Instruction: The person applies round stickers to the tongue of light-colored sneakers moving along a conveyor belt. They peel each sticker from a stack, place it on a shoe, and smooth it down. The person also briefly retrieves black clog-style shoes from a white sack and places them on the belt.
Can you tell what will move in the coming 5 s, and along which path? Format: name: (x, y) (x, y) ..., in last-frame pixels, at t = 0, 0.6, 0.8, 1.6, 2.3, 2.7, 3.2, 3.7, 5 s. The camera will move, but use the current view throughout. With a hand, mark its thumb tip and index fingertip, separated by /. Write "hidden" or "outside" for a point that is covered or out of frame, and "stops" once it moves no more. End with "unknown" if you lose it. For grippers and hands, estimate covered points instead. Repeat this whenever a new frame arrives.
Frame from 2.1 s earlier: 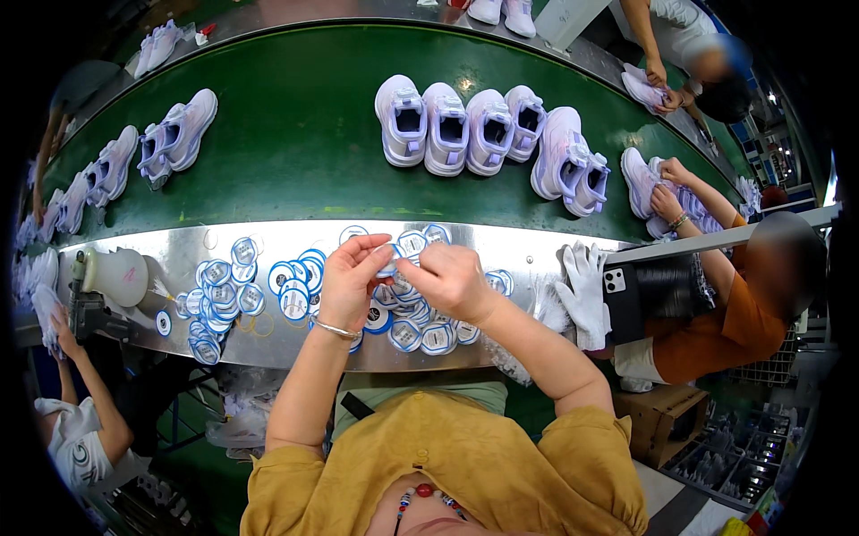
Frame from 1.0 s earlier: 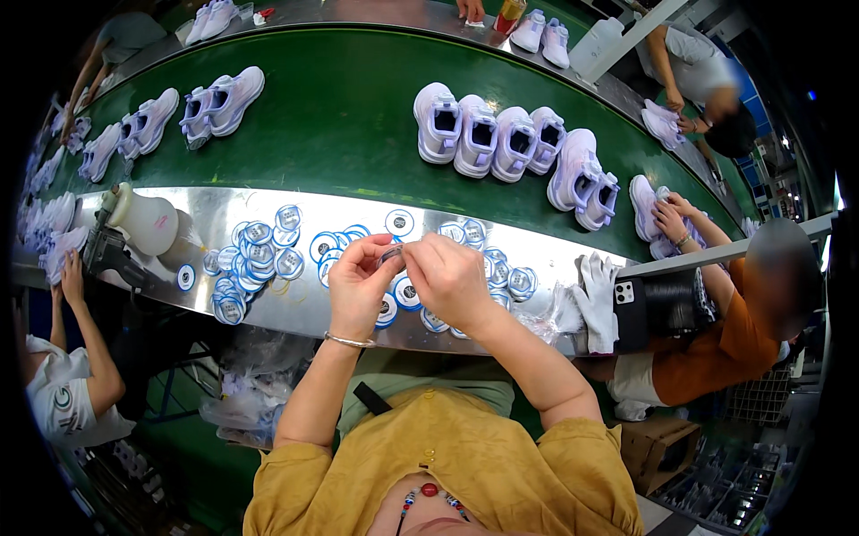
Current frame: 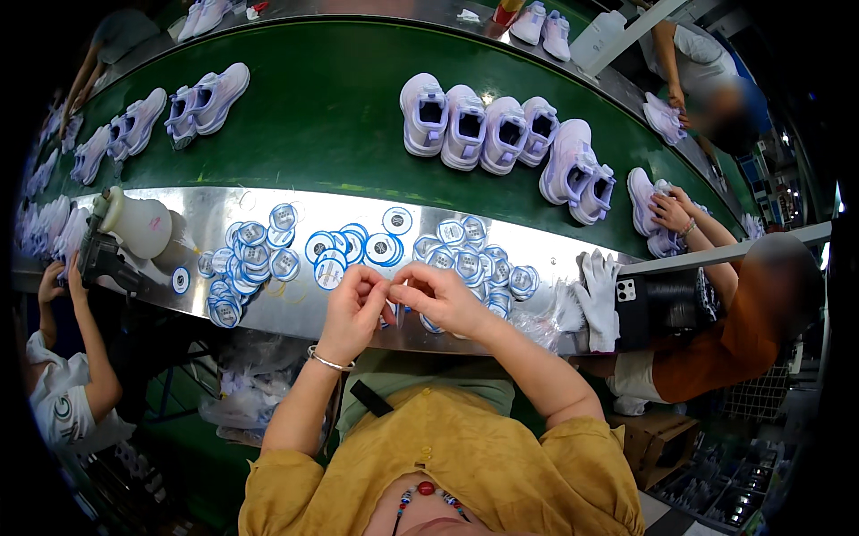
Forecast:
round blue-rimmed tag: (397, 220) (391, 214) (382, 201) (386, 190) hidden hidden (399, 124) (389, 127) hidden
left hand: (389, 287)/(388, 289) (392, 215)/(388, 203) (383, 200)/(376, 197) (381, 176)/(382, 174) (402, 134)/(394, 131) (395, 128)/(393, 129) (389, 111)/(396, 111) (387, 116)/(389, 116) (324, 122)/(320, 101)
right hand: (398, 291)/(401, 290) (440, 253)/(442, 255) (422, 237)/(425, 240) (397, 187)/(398, 187) (420, 151)/(427, 159) (410, 144)/(411, 142) (416, 119)/(411, 110) (399, 109)/(398, 111) (363, 127)/(366, 124)

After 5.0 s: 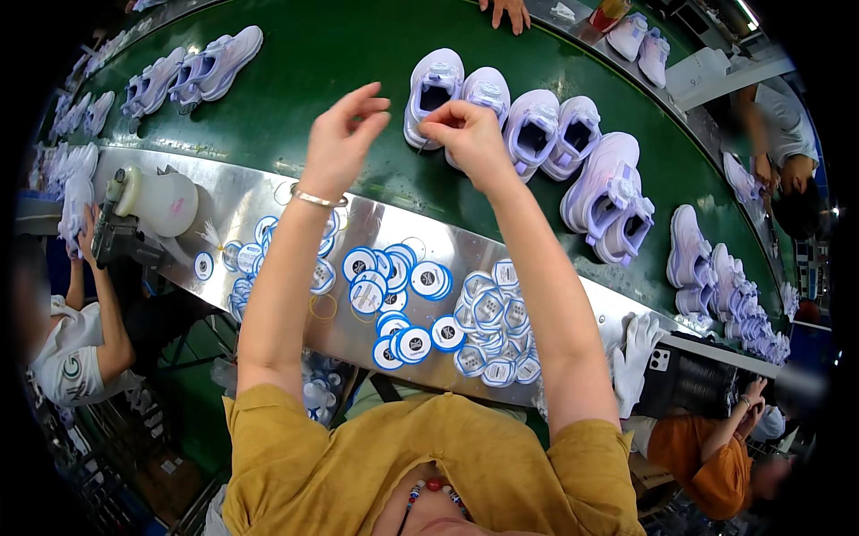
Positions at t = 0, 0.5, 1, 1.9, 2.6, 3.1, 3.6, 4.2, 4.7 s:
round blue-rimmed tag: hidden hidden hidden hidden hidden (502, 198) (501, 203) (504, 183) (502, 180)
left hand: (379, 119)/(376, 92) (301, 281)/(304, 274) (315, 244)/(321, 229) (502, 158)/(496, 152) (512, 173)/(510, 170) (482, 153)/(479, 153) (515, 185)/(512, 184) (509, 182)/(519, 163) (507, 185)/(518, 160)
right hand: (424, 131)/(426, 127) (367, 201)/(368, 197) (341, 194)/(346, 192) (545, 195)/(541, 194) (541, 193)/(541, 189) (521, 211)/(523, 201) (525, 189)/(522, 184) (525, 175)/(527, 173) (521, 177)/(526, 178)

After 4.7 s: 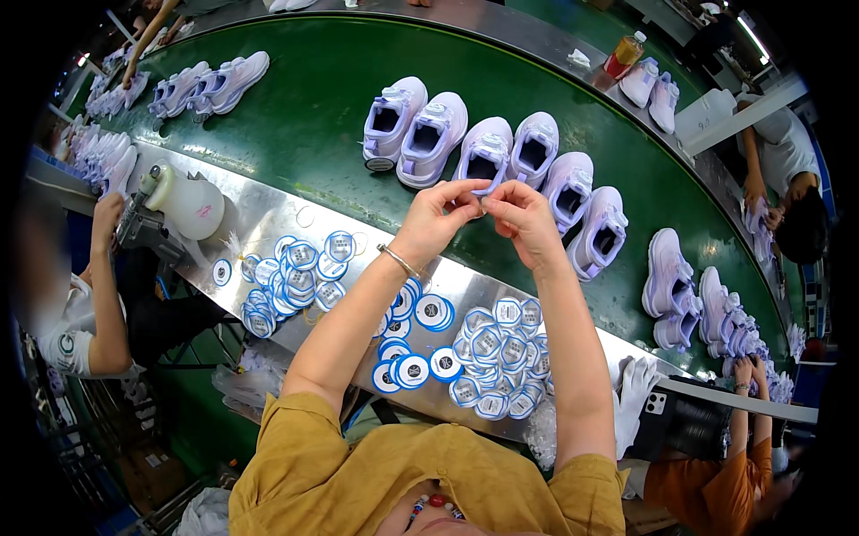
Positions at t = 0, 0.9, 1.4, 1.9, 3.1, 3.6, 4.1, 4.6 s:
round blue-rimmed tag: (479, 208) (453, 210) (438, 211) (443, 219) stops
round blue-rimmed tag: hidden hidden hidden (319, 293) (539, 231) (562, 279) (546, 228) hidden
left hand: (476, 210)/(488, 186) (456, 206)/(459, 184) (354, 196)/(342, 194) (343, 230)/(342, 235) (520, 209)/(518, 209) (499, 200)/(499, 201) (513, 193)/(514, 192) (514, 213)/(525, 189)
right hand: (488, 201)/(495, 202) (458, 206)/(468, 207) (447, 201)/(453, 194) (351, 260)/(343, 230) (534, 233)/(537, 228) (549, 256)/(542, 252) (535, 211)/(536, 212) (521, 211)/(522, 210)

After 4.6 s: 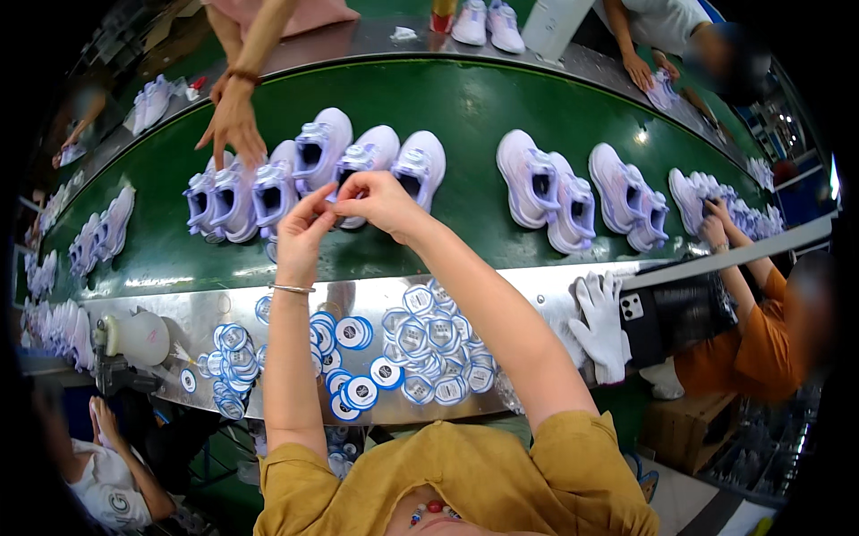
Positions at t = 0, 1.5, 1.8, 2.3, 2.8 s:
thin clear plastic tag fastener: hidden (545, 319) (566, 303) (579, 277) (521, 316)
left hand: (333, 213)/(334, 186) (549, 373)/(558, 351) (548, 372)/(556, 350) (552, 371)/(563, 349) (506, 355)/(509, 339)
right hand: (334, 208)/(339, 206) (553, 308)/(549, 298) (575, 299)/(571, 293) (589, 270)/(584, 266) (520, 324)/(521, 315)

